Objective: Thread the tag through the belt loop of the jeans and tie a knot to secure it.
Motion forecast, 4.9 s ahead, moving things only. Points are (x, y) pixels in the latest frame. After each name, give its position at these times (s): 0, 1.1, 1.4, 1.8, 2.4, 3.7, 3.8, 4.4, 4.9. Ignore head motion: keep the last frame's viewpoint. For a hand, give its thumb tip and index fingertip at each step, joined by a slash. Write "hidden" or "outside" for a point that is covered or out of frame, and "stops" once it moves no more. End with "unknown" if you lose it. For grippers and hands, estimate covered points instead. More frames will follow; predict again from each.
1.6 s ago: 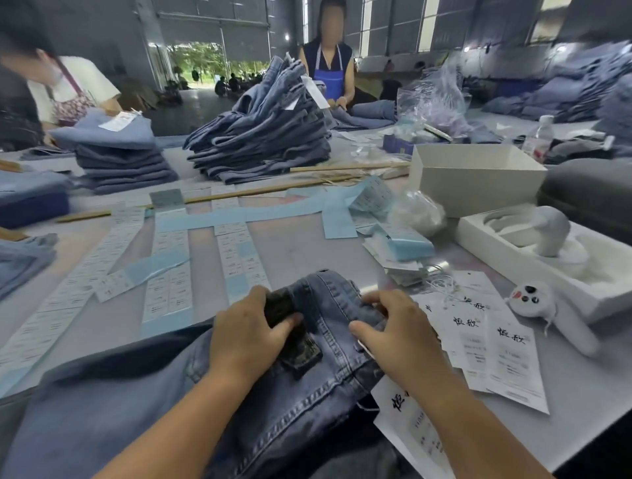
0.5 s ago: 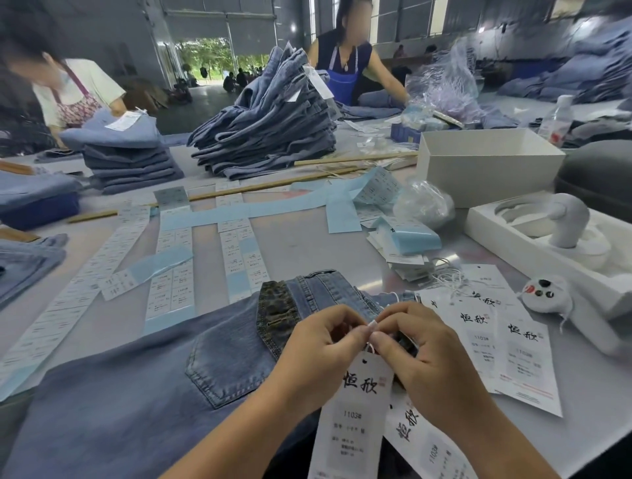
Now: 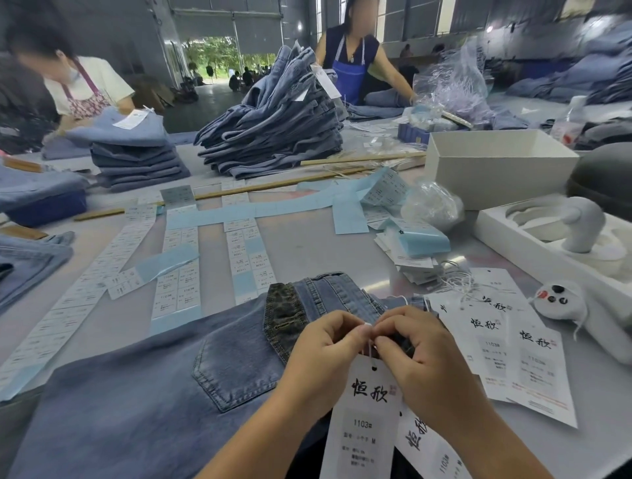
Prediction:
white hang tag with string: (364, 422) (365, 426) (396, 414) (388, 408) (416, 411) (418, 408) (419, 402) (431, 384) (471, 374)
left hand: (371, 327)/(375, 337) (369, 329)/(371, 346) (357, 330)/(357, 346) (349, 329)/(354, 338) (397, 345)/(401, 340) (409, 315)/(398, 314) (421, 316)/(419, 317) (414, 288)/(417, 291) (386, 261)/(392, 262)
right hand: (375, 341)/(367, 348) (366, 323)/(366, 341) (387, 302)/(382, 324) (411, 290)/(403, 306) (443, 279)/(435, 300) (400, 282)/(397, 292) (396, 276)/(390, 286) (399, 261)/(396, 281) (449, 255)/(435, 279)

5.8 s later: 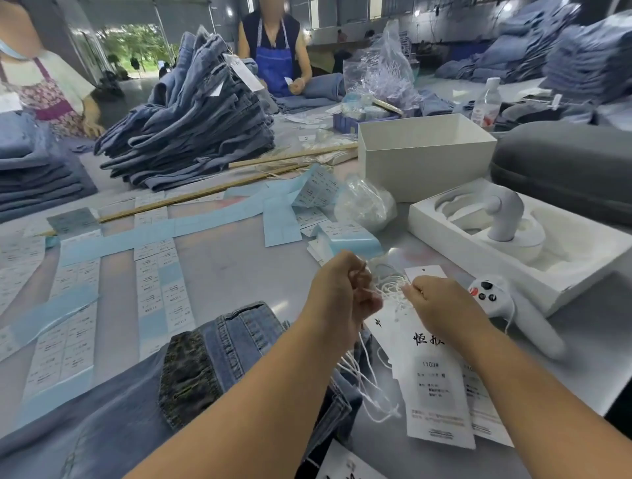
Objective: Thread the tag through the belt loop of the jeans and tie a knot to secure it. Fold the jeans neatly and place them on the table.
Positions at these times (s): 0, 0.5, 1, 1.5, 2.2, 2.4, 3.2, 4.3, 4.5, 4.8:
blue jeans with camouflage pocket flap: (123, 430) (123, 430) (123, 430) (190, 464) (158, 443) (163, 448) (131, 415) (201, 416) (160, 450) (180, 452)
left hand: (365, 267)/(358, 268) (395, 262)/(404, 263) (327, 273)/(335, 269) (247, 339)/(234, 325) (130, 304)/(114, 310) (139, 360)/(143, 308) (19, 335)/(43, 292) (37, 475)/(32, 464) outside (176, 381)/(165, 350)
right hand: (408, 284)/(423, 307) (396, 296)/(408, 271) (395, 283)/(388, 282) (257, 390)/(303, 368) (204, 371)/(199, 345) (186, 372)/(167, 352) (66, 404)/(151, 297) (232, 327)/(250, 294) (217, 403)/(246, 367) (229, 397)/(293, 334)

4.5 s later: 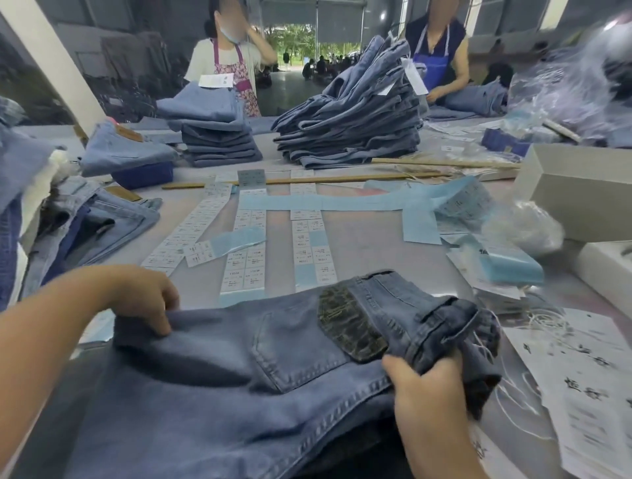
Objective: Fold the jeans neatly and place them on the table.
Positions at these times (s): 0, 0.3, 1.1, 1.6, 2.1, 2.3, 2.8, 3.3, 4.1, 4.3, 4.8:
blue jeans with camouflage pocket flap: (272, 375) (291, 385) (282, 396) (289, 402) (306, 401) (310, 400) (305, 395) (306, 405) (284, 390) (285, 399) (257, 350)
left hand: (158, 336)/(162, 326) (348, 320)/(329, 295) (352, 313)/(352, 312) (340, 315)/(342, 313) (434, 315)/(389, 319) (410, 329)/(382, 317) (381, 332)/(375, 323) (358, 331)/(367, 328) (339, 252)/(334, 285) (366, 290)/(357, 298) (273, 228)/(287, 232)
right hand: (384, 349)/(412, 332) (396, 349)/(459, 321) (342, 403)/(349, 339) (449, 327)/(459, 303) (425, 341)/(406, 350) (441, 340)/(428, 348) (485, 380)/(464, 358) (422, 343)/(417, 326) (388, 327)/(360, 303) (328, 359)/(308, 309) (303, 284)/(319, 219)

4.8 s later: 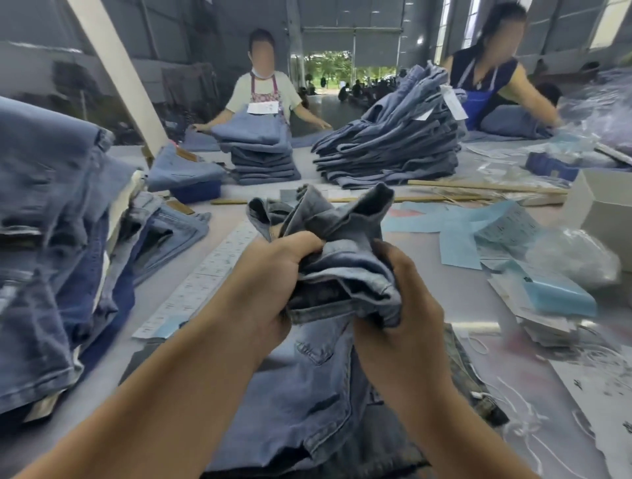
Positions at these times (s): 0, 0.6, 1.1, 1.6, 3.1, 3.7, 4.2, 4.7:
blue jeans with camouflage pocket flap: (306, 356) hidden outside outside outside outside outside outside
left hand: (327, 246)/(339, 250) (64, 159)/(127, 167) outside outside outside outside outside outside
right hand: (353, 298)/(369, 240) (185, 140)/(167, 86) outside/(1, 22) (47, 96)/(54, 88) outside/(28, 166) outside/(19, 185) outside/(13, 200) outside

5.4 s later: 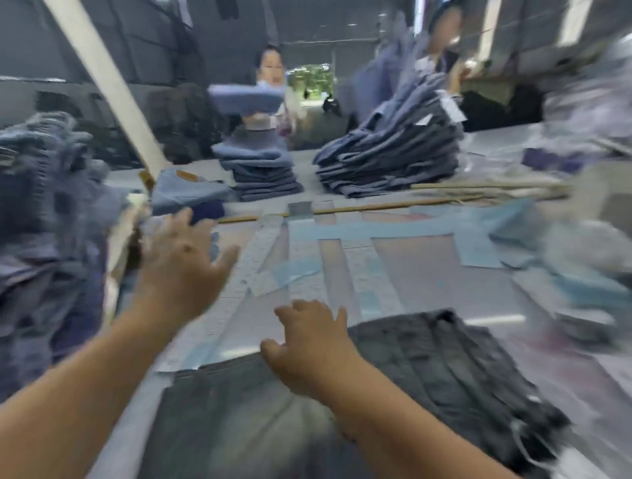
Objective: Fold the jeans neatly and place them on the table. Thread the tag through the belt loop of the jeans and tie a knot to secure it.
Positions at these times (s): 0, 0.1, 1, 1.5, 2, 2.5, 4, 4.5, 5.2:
white hang tag with string: (578, 466) (578, 466) (578, 466) (578, 466) (578, 466) (578, 466) (578, 466) (578, 466) outside
dark faded jeans: (286, 415) (286, 415) (286, 415) (382, 408) (381, 405) (377, 405) (372, 399) (372, 399) (378, 408)
loose white tag strings: hidden hidden (543, 398) (566, 422) outside (630, 353) outside stops
left hand: (236, 242)/(208, 222) (323, 291)/(301, 258) (542, 409)/(535, 403) (576, 412)/(567, 406) (586, 418)/(569, 405) (566, 407)/(554, 403) (612, 357)/(631, 346) (587, 400)/(591, 385) (550, 429)/(552, 396)
right hand: (266, 336)/(277, 311) (340, 357)/(346, 333) (581, 415)/(568, 417) (597, 429)/(593, 427) outside outside (624, 407)/(620, 409) (624, 394)/(612, 387) (563, 438)/(584, 450)

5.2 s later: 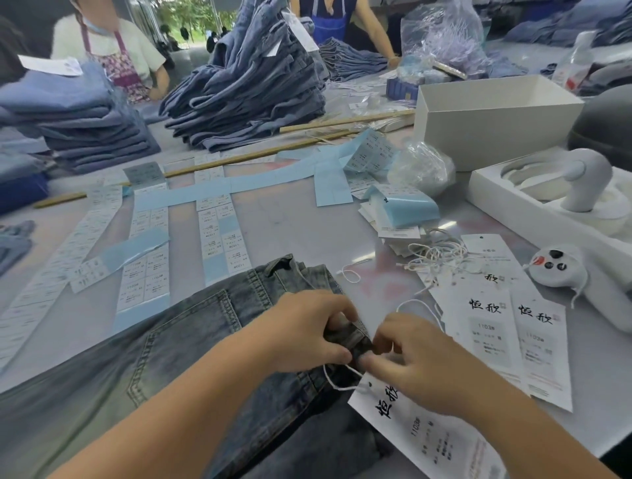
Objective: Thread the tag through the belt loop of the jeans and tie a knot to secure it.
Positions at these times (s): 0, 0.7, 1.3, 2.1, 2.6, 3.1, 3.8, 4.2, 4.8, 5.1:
white hang tag with string: (427, 430) (414, 396) (411, 400) (367, 384) (399, 425) (399, 416) (403, 416) (400, 427) (472, 425) (467, 419)
dark faded jeans: (193, 385) (165, 406) stops
left hand: (354, 351)/(359, 319) (349, 358)/(355, 336) (361, 334)/(362, 340) (330, 309)/(335, 324) (328, 308)/(333, 329) (327, 309)/(332, 331) (329, 317)/(331, 334) (332, 317)/(332, 333) (323, 312)/(327, 331) (318, 311)/(323, 325)
right hand: (359, 358)/(380, 361) (367, 321)/(369, 335) (371, 329)/(376, 345) (337, 333)/(334, 334) (337, 335)/(344, 348) (333, 332)/(339, 348) (350, 325)/(347, 321) (341, 344)/(340, 346) (339, 344)/(347, 357) (340, 348)/(347, 356)

